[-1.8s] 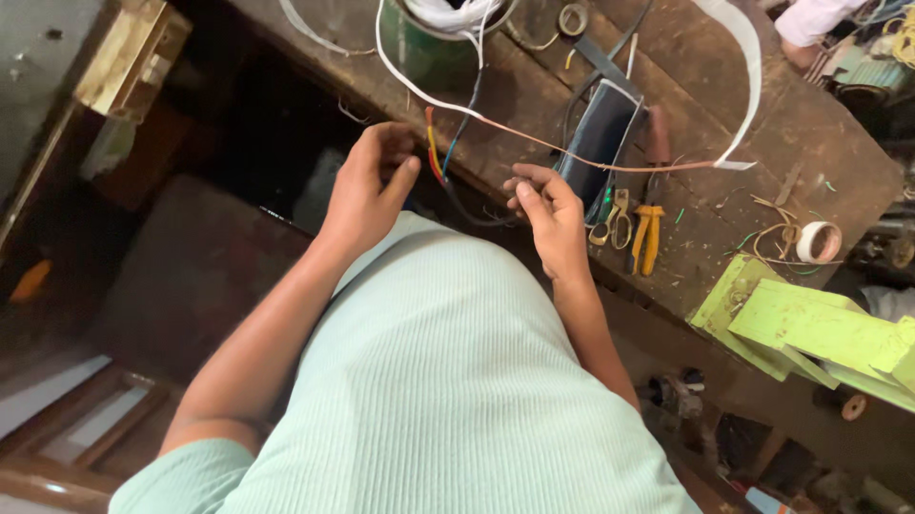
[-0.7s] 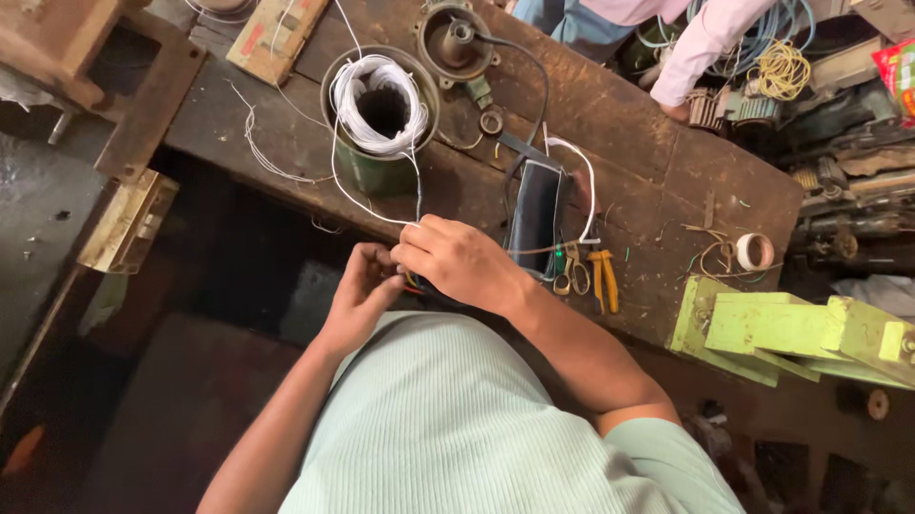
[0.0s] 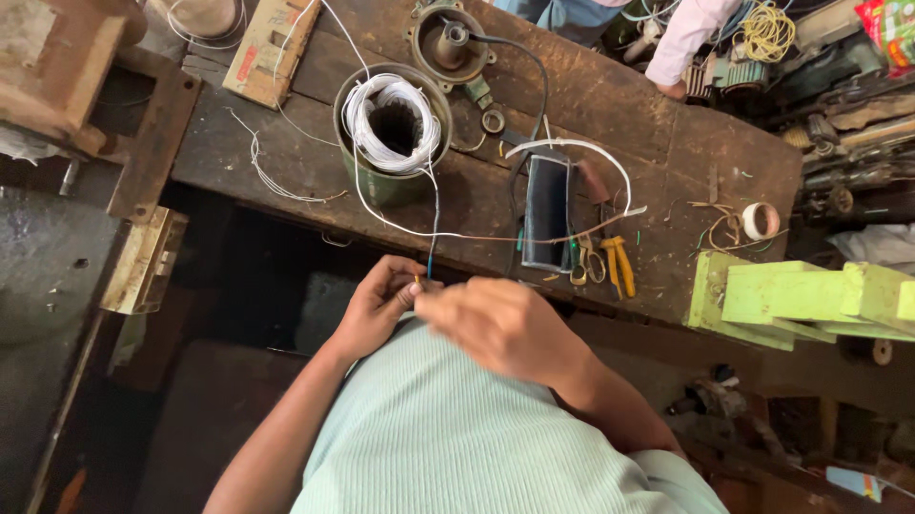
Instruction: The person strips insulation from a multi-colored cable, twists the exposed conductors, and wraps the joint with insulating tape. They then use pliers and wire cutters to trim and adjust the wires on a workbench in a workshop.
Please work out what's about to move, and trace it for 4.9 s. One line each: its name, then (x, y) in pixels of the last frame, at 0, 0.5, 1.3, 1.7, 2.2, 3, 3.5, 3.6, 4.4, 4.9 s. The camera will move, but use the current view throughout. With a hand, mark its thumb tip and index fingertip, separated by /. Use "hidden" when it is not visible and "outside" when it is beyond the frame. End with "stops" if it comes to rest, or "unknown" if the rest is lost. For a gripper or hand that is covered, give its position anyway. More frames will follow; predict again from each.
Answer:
black cable with coloured conductors: (420, 284) (412, 266) (371, 255) (375, 255) (373, 243) (373, 258) (419, 260) (423, 261) (435, 263) (420, 281)
white lead wire with copper end: (415, 233) (420, 224) (377, 222) (382, 224) (379, 211) (393, 227) (400, 236) (395, 233) (412, 238) (408, 241)
left hand: (419, 284)/(424, 275) (420, 260)/(420, 265) (397, 241)/(401, 244) (403, 238)/(405, 245) (402, 218)/(406, 229) (393, 247)/(389, 245) (416, 272)/(415, 260) (419, 272)/(415, 261) (435, 268)/(431, 264) (437, 273)/(433, 270)
right hand: (428, 326)/(419, 296) (459, 240)/(457, 225) (486, 298)/(482, 289) (454, 291)/(451, 267) (442, 270)/(441, 259) (447, 268)/(442, 255) (449, 269)/(445, 268) (448, 270)/(445, 271) (454, 287)/(456, 290) (455, 288)/(458, 289)

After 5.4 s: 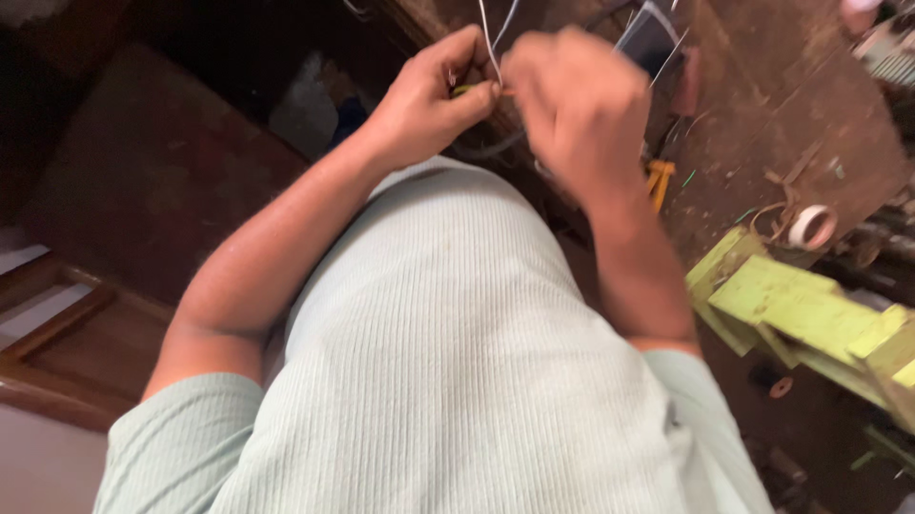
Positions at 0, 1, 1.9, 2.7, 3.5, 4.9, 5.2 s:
white lead wire with copper end: (489, 43) (489, 28) (493, 19) (502, 24) (499, 23) (487, 29) (485, 25)
right hand: (510, 74)/(527, 77) (525, 100)/(529, 93) (535, 87)/(539, 84) (519, 146)/(518, 147) (490, 177)/(492, 173) (494, 167)/(492, 163) (479, 132)/(478, 127)

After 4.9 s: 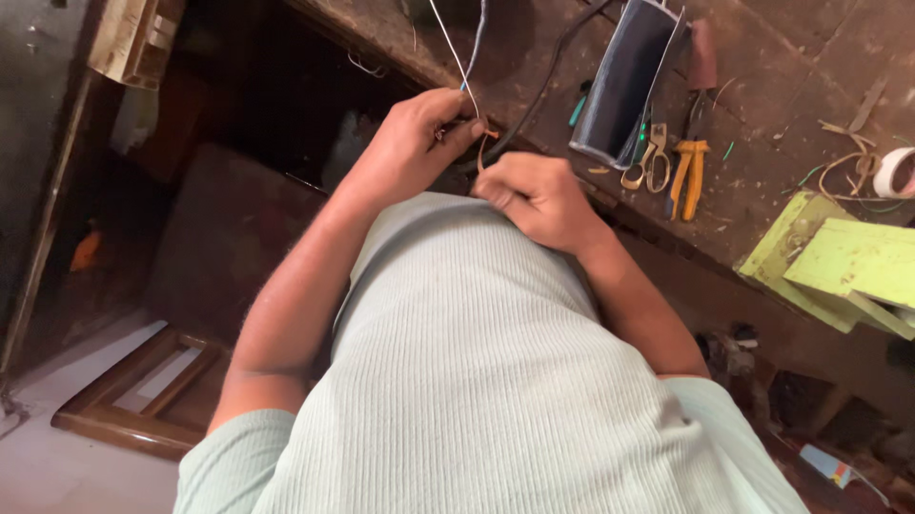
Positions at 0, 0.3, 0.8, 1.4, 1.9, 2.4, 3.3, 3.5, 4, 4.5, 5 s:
black cable with coloured conductors: (448, 133) (447, 132) (439, 128) (431, 110) (423, 106) (421, 97) (441, 78) stops
white lead wire with copper end: (457, 60) (455, 57) (442, 39) (440, 24) (432, 19) (417, 27) outside stops
green-handled long-nose pliers: (579, 107) (579, 107) (579, 107) (579, 107) (579, 107) (579, 107) (579, 107) (579, 107) (579, 107) (645, 35) (556, 79)
dark folded sheet with pale edges: (626, 81) (626, 81) (626, 81) (626, 81) (626, 81) (626, 81) (626, 81) (654, 49) (679, 9) (661, 8) (661, 8)
left hand: (479, 130)/(471, 121) (479, 126)/(471, 118) (472, 119)/(469, 110) (465, 106)/(458, 97) (460, 97)/(451, 88) (442, 88)/(436, 80) (349, 55)/(335, 20) (360, 43)/(350, 12) (341, 35)/(332, 5) (440, 78)/(450, 44) (607, 92)/(655, 64)
right hand: (497, 182)/(497, 179) (475, 153)/(475, 149) (483, 162)/(482, 157) (480, 94)/(478, 103) (462, 98)/(456, 101) (446, 109)/(458, 95) (650, 80)/(696, 72) (586, 78)/(654, 25) (626, 27)/outside (636, 22)/(641, 49) (626, 163)/(598, 149)

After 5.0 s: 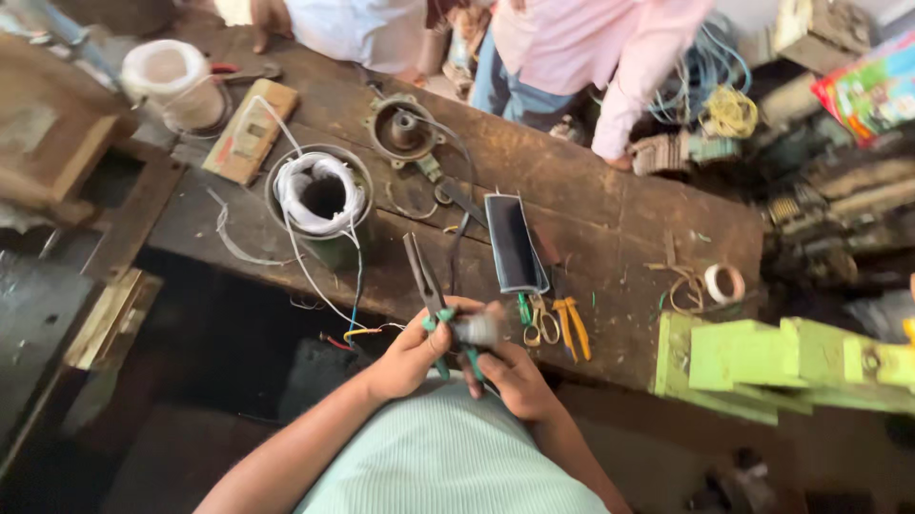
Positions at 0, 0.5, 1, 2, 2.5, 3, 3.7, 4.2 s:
black cable with coloured conductors: (355, 334) (355, 334) (355, 334) (327, 353) (326, 355) (337, 348) stops
white lead wire with copper end: (320, 293) (320, 293) (320, 293) (336, 323) (335, 319) (335, 315) (331, 317) (339, 307)
green-handled long-nose pliers: (437, 311) (331, 376) (324, 409) (358, 396) (357, 392) (361, 386) (353, 393) (353, 388)
yellow-handled pliers: (569, 316) (558, 311) (561, 318) (460, 332) (465, 334) (455, 324) (449, 325) (458, 336)
left hand: (446, 327)/(474, 302) (343, 383)/(348, 383) (334, 418)/(323, 431) (359, 408)/(338, 424) (358, 399)/(338, 417) (365, 395)/(345, 413) (358, 398)/(334, 417) (358, 396)/(334, 413)
right hand: (488, 355)/(473, 349) (527, 325)/(553, 306) (544, 313)/(537, 311) (451, 366)/(454, 341) (451, 366)/(450, 338) (457, 355)/(435, 321) (456, 351)/(432, 323) (468, 385)/(453, 332)

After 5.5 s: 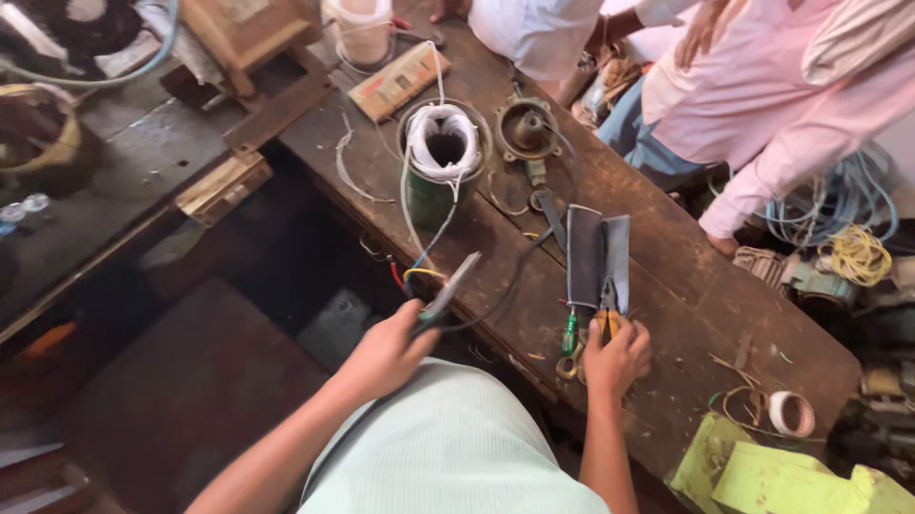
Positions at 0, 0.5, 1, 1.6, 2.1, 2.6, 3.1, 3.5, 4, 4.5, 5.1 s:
black cable with coloured conductors: (415, 271) (411, 259) (441, 267) (460, 284) (467, 295) (467, 300) (468, 305) (473, 307) (466, 294) (438, 271) (410, 268)
white lead wire with copper end: (412, 231) (388, 224) (422, 226) (436, 224) (445, 240) (446, 240) (448, 243) (453, 244) (444, 233) (423, 221) (396, 226)
green-handled long-nose pliers: (433, 310) (536, 335) (494, 276) (553, 332) (522, 361) (503, 332) (495, 313) (498, 314) (492, 296) (542, 322) (543, 347)
short white wire offcut: hidden hidden hidden hidden hidden hidden hidden hidden hidden (478, 274) (445, 282)
left hand: (435, 336)/(424, 317) (439, 301)/(445, 282) (442, 292)/(449, 264) (473, 284)/(467, 272) (478, 298)/(483, 280) (483, 297)/(481, 285) (480, 301)/(481, 287) (484, 301)/(484, 287) (476, 287)/(479, 274) (464, 275)/(466, 263) (429, 285)/(441, 274)
right hand: (591, 305)/(615, 303) (526, 347)/(542, 316) (467, 291)/(482, 275) (534, 340)/(561, 310) (505, 370)/(524, 342) (490, 353)/(511, 316) (482, 318)/(499, 299) (485, 306)/(492, 300) (480, 289)/(496, 272) (530, 314)/(547, 303) (531, 337)/(531, 329)

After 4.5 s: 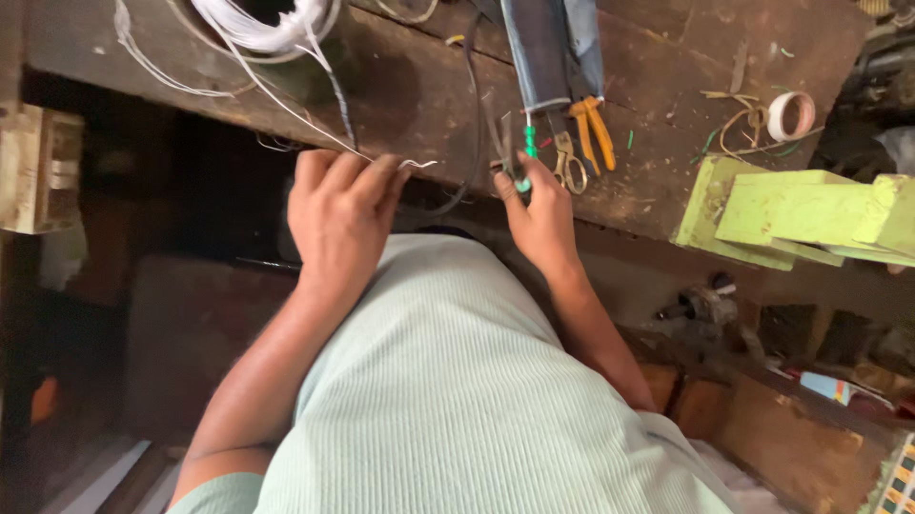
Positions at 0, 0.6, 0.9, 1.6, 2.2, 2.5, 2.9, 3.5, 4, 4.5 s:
black cable with coloured conductors: (366, 166) (331, 173) (325, 180) (334, 190) (334, 190) (334, 190) (334, 190) (334, 194) (346, 190) (349, 196)
white lead wire with copper end: (307, 121) (280, 141) (263, 135) (300, 166) (300, 166) (300, 166) (300, 166) (308, 165) (332, 153) (322, 159)
green-handled long-nose pliers: (512, 170) (521, 189) (523, 189) (516, 200) (471, 187) (358, 237) (344, 285) (343, 262) stops
yellow-handled pliers: (589, 120) (589, 120) (589, 120) (589, 120) (589, 120) (577, 123) (517, 161) (440, 191) (468, 191) (446, 185)
short white wire offcut: (415, 164) (380, 185) (329, 195) (376, 211) hidden hidden hidden hidden hidden hidden
left hand: (399, 173)/(393, 160) (365, 197)/(371, 180) (357, 182)/(336, 195) (459, 215)/(446, 208) (504, 208)/(496, 197) (378, 258)/(386, 257) (353, 299)/(350, 318) (352, 277)/(355, 296) (356, 267)/(346, 287) (357, 271)/(343, 295)
right hand: (494, 168)/(509, 143) (505, 187)/(500, 173) (505, 192)/(496, 179) (493, 198)/(492, 180) (553, 152)/(532, 124) (548, 124)/(573, 109) (513, 185)/(501, 165) (461, 222)/(449, 189) (492, 233)/(457, 198) (463, 204)/(445, 170)

